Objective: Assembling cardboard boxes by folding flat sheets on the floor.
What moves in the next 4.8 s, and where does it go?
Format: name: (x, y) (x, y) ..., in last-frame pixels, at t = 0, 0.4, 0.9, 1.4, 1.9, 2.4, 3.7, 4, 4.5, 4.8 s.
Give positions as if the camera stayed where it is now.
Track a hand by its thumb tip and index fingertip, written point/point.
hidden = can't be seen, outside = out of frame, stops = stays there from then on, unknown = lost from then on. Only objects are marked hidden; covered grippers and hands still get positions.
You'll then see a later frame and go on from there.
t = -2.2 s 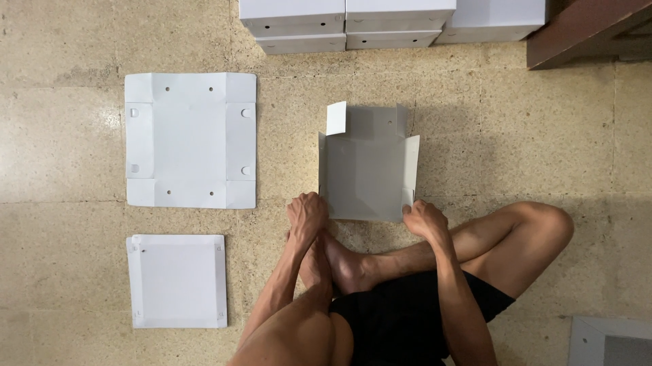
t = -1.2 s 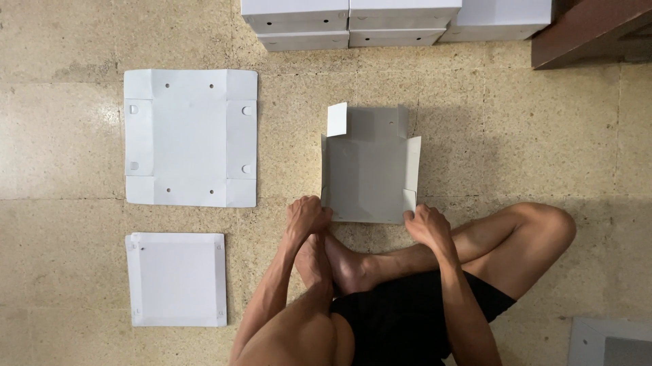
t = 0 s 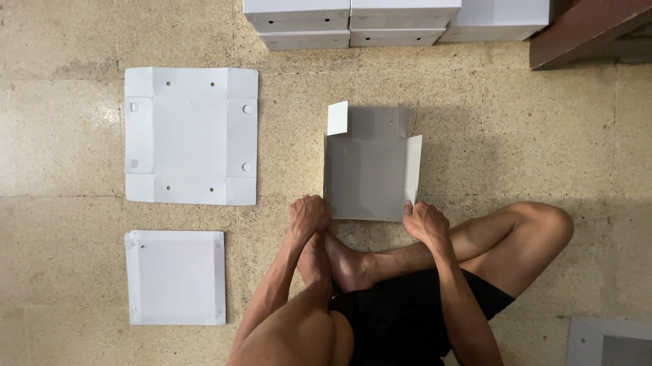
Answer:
left hand: (324, 205)/(319, 214) (328, 202)/(318, 215) (330, 211)/(319, 219) (327, 214)/(319, 219) (327, 209)/(319, 217) (329, 203)/(319, 216) (335, 196)/(320, 213) (338, 197)/(322, 214) (328, 176)/(320, 204) (324, 113)/(323, 114)
right hand: (406, 206)/(416, 220) (406, 204)/(417, 220) (405, 214)/(417, 225) (407, 214)/(416, 224) (408, 209)/(419, 223) (408, 207)/(420, 221) (405, 201)/(421, 219) (403, 201)/(419, 221) (431, 171)/(428, 179) (440, 110)/(437, 110)

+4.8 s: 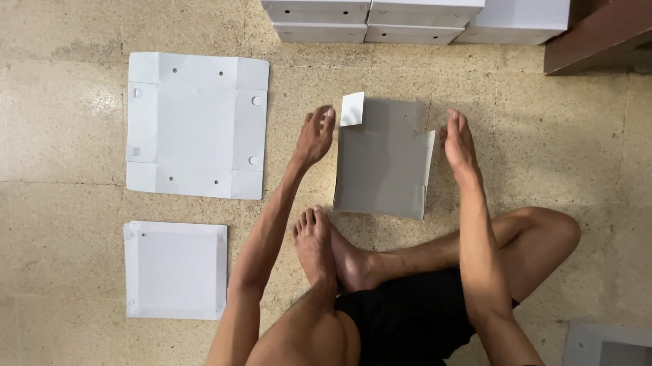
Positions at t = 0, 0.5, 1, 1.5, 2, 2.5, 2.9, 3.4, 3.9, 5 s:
white cardboard box with grey interior: (382, 163) (385, 167) (384, 185) (386, 195) stops
left hand: (334, 108)/(331, 107) (354, 90)/(357, 100) (359, 139)/(357, 126) (346, 169)/(353, 141) (347, 174)/(355, 150) stops
right hand: (455, 111)/(449, 110) (414, 92)/(436, 98) (420, 139)/(424, 126) (426, 163)/(429, 144) (423, 174)/(415, 146) stops

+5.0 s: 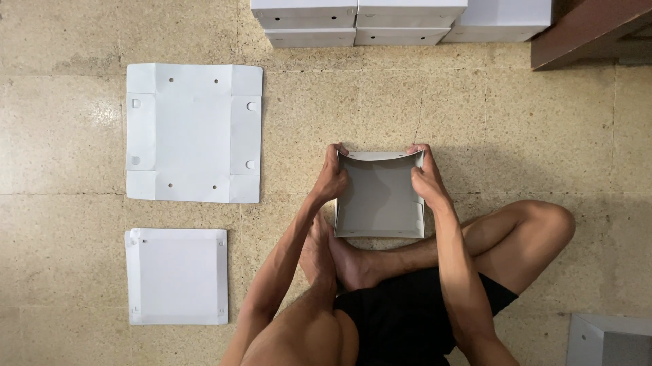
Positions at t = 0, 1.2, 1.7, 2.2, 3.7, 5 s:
left hand: (341, 175)/(348, 154) (337, 157)/(344, 148) (336, 155)/(343, 150) (339, 164)/(344, 150) stops

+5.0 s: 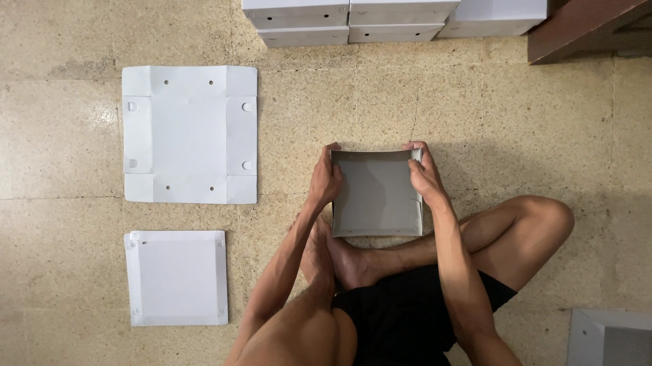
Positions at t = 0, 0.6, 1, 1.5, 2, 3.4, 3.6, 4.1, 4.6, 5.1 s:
white cardboard box with grey interior: (377, 193) (374, 185) (373, 173) (372, 173) (369, 173) (368, 177) stops
left hand: (333, 166)/(340, 148) (332, 156)/(339, 140) (329, 147)/(331, 127) (392, 155)/(396, 149) (412, 156)/(405, 150) (403, 156)/(403, 151) (395, 160)/(401, 153) (396, 164)/(406, 148) (404, 167)/(406, 147) (403, 169)/(409, 149)
right hand: (409, 159)/(402, 146) (411, 150)/(402, 136) (410, 139)/(400, 125) (400, 130)/(399, 125) (413, 125)/(399, 129) (415, 140)/(413, 134) (417, 150)/(414, 157) (416, 151)/(411, 159) stops

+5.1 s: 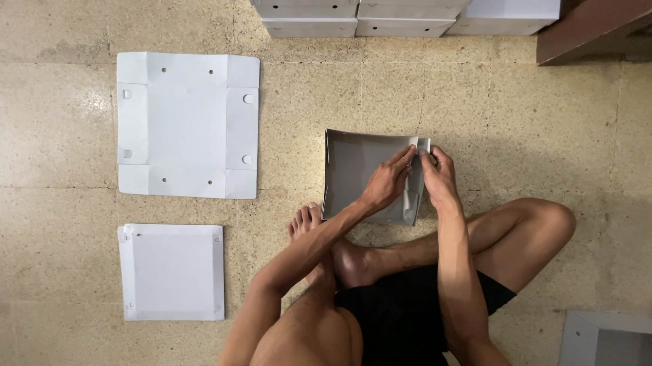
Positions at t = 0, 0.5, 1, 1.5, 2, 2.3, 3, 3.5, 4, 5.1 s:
white cardboard box with grey interior: (372, 178) (372, 178) (371, 178) (371, 177) (369, 177) (368, 177) (367, 178) (368, 177) (368, 177) (373, 164)
left hand: (408, 168)/(415, 148) (410, 171)/(418, 151) (409, 172)/(415, 147) (408, 175)/(414, 148) (405, 175)/(415, 146) (407, 176)/(414, 153) (405, 177)/(408, 151) (408, 184)/(407, 164) (409, 193)/(407, 174) (373, 216)/(388, 202)
right hand: (419, 151)/(414, 154) (425, 151)/(418, 156) (423, 151)/(415, 152) (423, 152)/(420, 151) (419, 154)/(415, 157) (414, 152)/(410, 157) (408, 151)/(408, 164) (410, 150)/(408, 163) (409, 151)/(408, 161) (403, 192)/(415, 170)

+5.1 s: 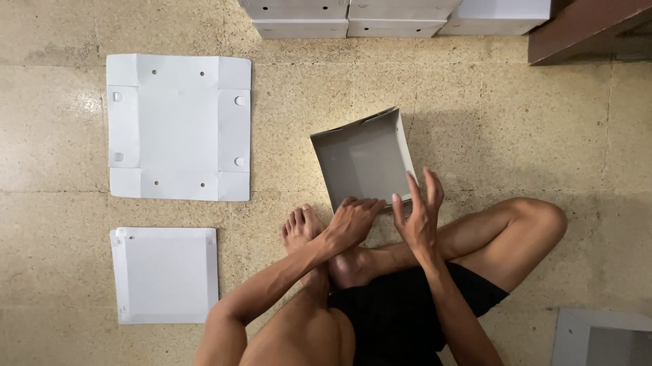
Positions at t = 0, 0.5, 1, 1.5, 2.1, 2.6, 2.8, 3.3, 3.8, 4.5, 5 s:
left hand: (366, 217)/(382, 203) (338, 220)/(338, 212) (317, 222)/(327, 223) (321, 221)/(326, 221) (322, 214)/(327, 214) (323, 212)/(327, 212) (320, 214)/(326, 213) (319, 207)/(328, 205) (340, 204)/(315, 178) (324, 206)/(317, 209) (321, 203)/(313, 210)
right hand: (395, 194)/(407, 171) (393, 206)/(392, 201) (393, 208)/(391, 202) (393, 206)/(389, 207) (395, 207)/(391, 207) (389, 209)/(388, 201) (389, 209)/(387, 206) (387, 209)/(386, 209) (393, 192)/(404, 170) (405, 195)/(417, 215) (403, 195)/(414, 212)

